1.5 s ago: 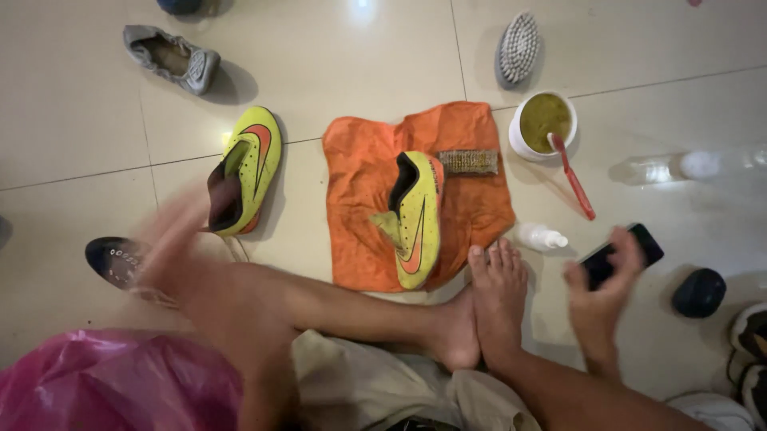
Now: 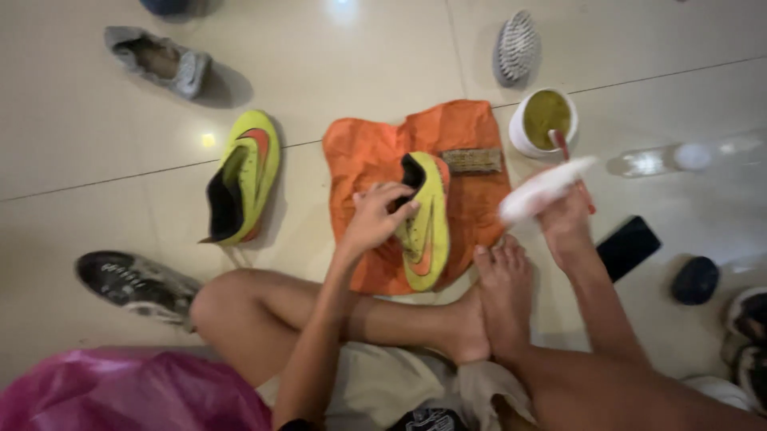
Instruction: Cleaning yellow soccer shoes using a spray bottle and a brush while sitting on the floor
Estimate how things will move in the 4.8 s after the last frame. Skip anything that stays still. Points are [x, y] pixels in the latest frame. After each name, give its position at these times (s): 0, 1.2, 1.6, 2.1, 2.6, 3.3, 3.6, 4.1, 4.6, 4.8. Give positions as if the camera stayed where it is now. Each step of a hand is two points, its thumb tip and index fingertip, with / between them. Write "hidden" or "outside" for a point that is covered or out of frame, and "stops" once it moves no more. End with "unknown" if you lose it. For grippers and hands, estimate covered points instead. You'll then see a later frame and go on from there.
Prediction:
small white spray bottle: [542, 192] [479, 180] [483, 179] [500, 174] [488, 180] [487, 184] [490, 184] [476, 200] [457, 225] [454, 233]
left hand: [416, 208]/[418, 200] [400, 209]/[400, 206] [398, 208]/[397, 210] [399, 199]/[398, 205] [402, 189]/[398, 193] [402, 187]/[400, 191] [401, 188]/[401, 193] [404, 188]/[399, 202] stops
right hand: [535, 208]/[543, 177] [476, 194]/[468, 159] [480, 193]/[474, 160] [491, 188]/[488, 148] [482, 193]/[476, 154] [483, 196]/[479, 159] [483, 197]/[480, 158] [469, 214]/[462, 174] [453, 239]/[439, 204] [452, 248]/[436, 213]

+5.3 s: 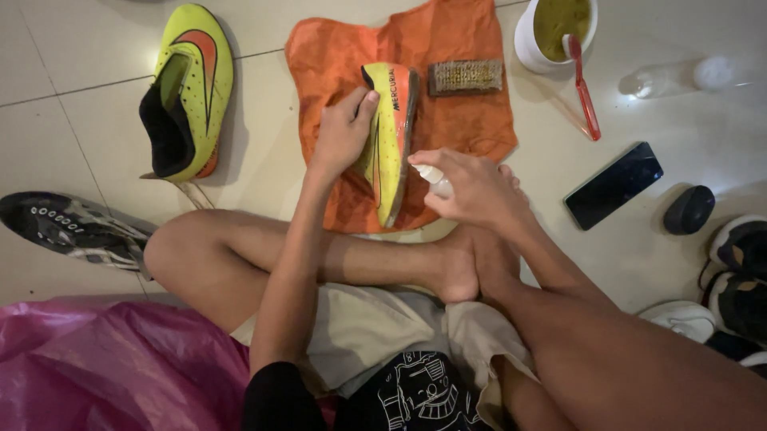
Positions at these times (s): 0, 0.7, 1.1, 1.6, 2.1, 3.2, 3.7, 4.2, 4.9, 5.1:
small white spray bottle: [436, 181] [440, 198] [444, 167] [453, 130] [442, 173] [531, 142] [593, 152] [585, 130] [563, 76] [563, 76]
wooden shoe brush: [465, 77] [465, 77] [465, 77] [465, 77] [465, 77] [465, 77] [465, 77] [465, 77] [463, 59] [453, 64]
left hand: [374, 97]/[372, 119] [370, 98]/[367, 115] [370, 97]/[369, 114] [368, 98]/[368, 116] [371, 98]/[367, 120] [372, 99]/[372, 109] [382, 97]/[372, 115] [382, 88]/[372, 105] [382, 83]/[374, 122] [382, 81]/[379, 117]
right hand: [438, 195]/[416, 161] [435, 202]/[420, 170] [441, 177]/[429, 132] [443, 142]/[440, 95] [441, 189]/[428, 147] [497, 171]/[510, 137] [475, 195]/[468, 182] [473, 170]/[463, 146] [470, 75]/[473, 8] [458, 86]/[464, 14]

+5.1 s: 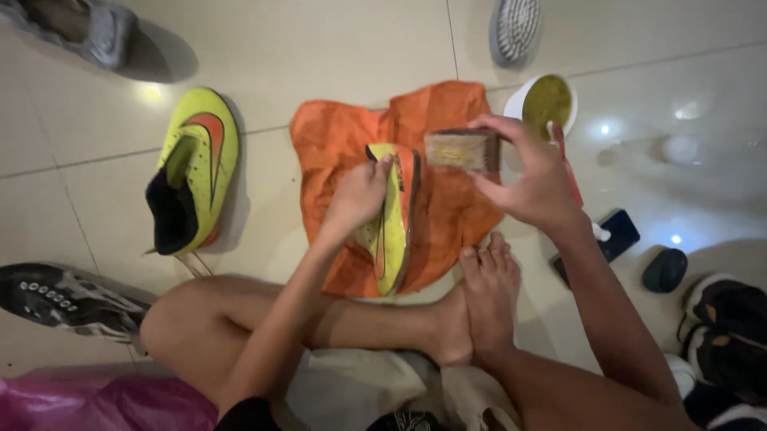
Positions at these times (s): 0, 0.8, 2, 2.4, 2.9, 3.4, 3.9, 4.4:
wooden shoe brush: [461, 151] [419, 182] [434, 179] [419, 171] [413, 184] [426, 162] [429, 168] [431, 155]
right hand: [469, 176]/[476, 118] [402, 204]/[394, 167] [410, 214]/[415, 147] [390, 212]/[406, 145] [395, 212]/[395, 137] [415, 209]/[415, 134] [420, 210]/[412, 145] [419, 194]/[424, 136]

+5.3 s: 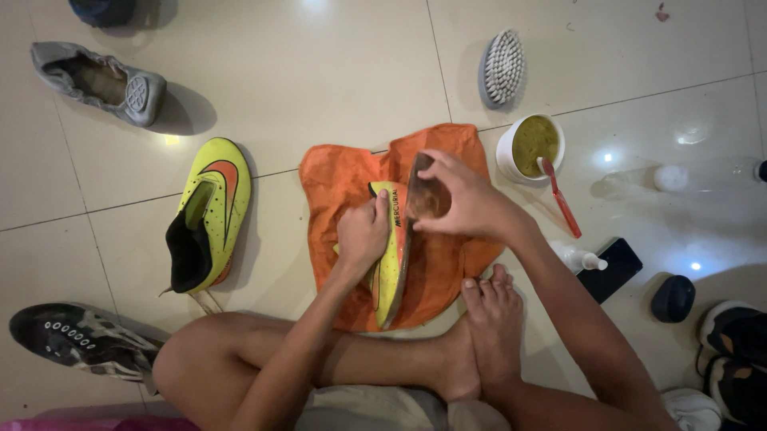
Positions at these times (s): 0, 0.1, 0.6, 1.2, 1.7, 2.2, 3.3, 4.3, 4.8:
wooden shoe brush: [424, 189] [426, 186] [424, 189] [426, 212] [427, 202] [427, 193] [422, 213] [425, 209] [426, 199]
right hand: [422, 234]/[423, 178] [422, 228]/[425, 175] [423, 237]/[424, 180] [426, 259]/[424, 198] [424, 246]/[425, 190] [420, 239]/[425, 184] [416, 250]/[415, 200] [420, 252]/[420, 196] [418, 243]/[419, 190]

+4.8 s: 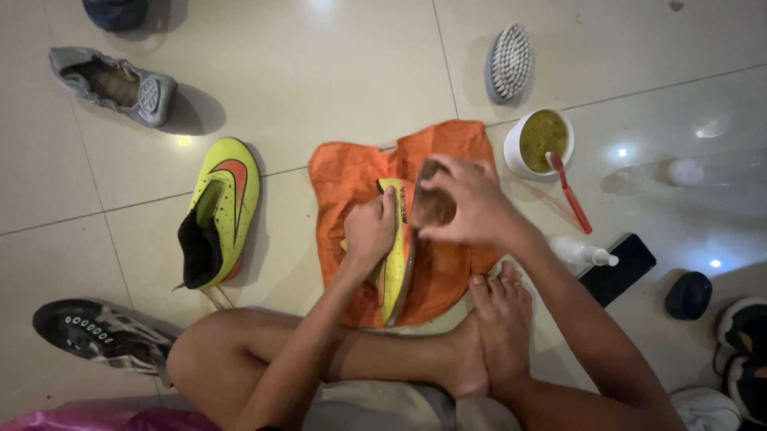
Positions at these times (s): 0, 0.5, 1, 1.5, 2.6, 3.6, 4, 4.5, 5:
wooden shoe brush: [431, 198] [432, 185] [432, 189] [428, 204] [424, 182] [424, 201] [426, 195] [422, 209] [419, 208]
right hand: [424, 241]/[424, 188] [424, 229]/[428, 178] [425, 236]/[426, 182] [423, 246]/[424, 191] [422, 225]/[419, 168] [426, 241]/[415, 175] [426, 233]/[416, 170] [424, 247]/[410, 181] [421, 246]/[410, 190]

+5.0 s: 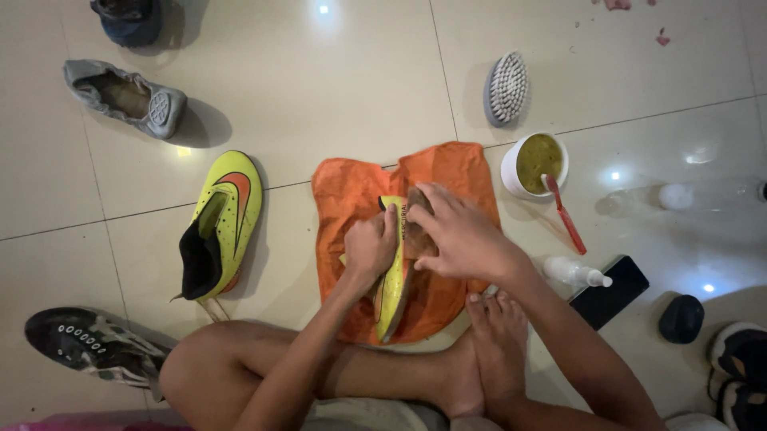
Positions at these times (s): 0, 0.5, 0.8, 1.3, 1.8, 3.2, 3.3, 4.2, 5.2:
wooden shoe brush: [418, 227] [425, 227] [453, 226] [758, 416] [674, 292] [434, 221] [436, 216] [433, 233] [432, 235]
right hand: [420, 265]/[410, 210] [424, 267]/[425, 217] [446, 270]/[448, 212] outside/[618, 368] [462, 329]/[463, 320] [425, 261]/[428, 204] [422, 257]/[427, 201] [422, 273]/[430, 221] [424, 273]/[428, 222]

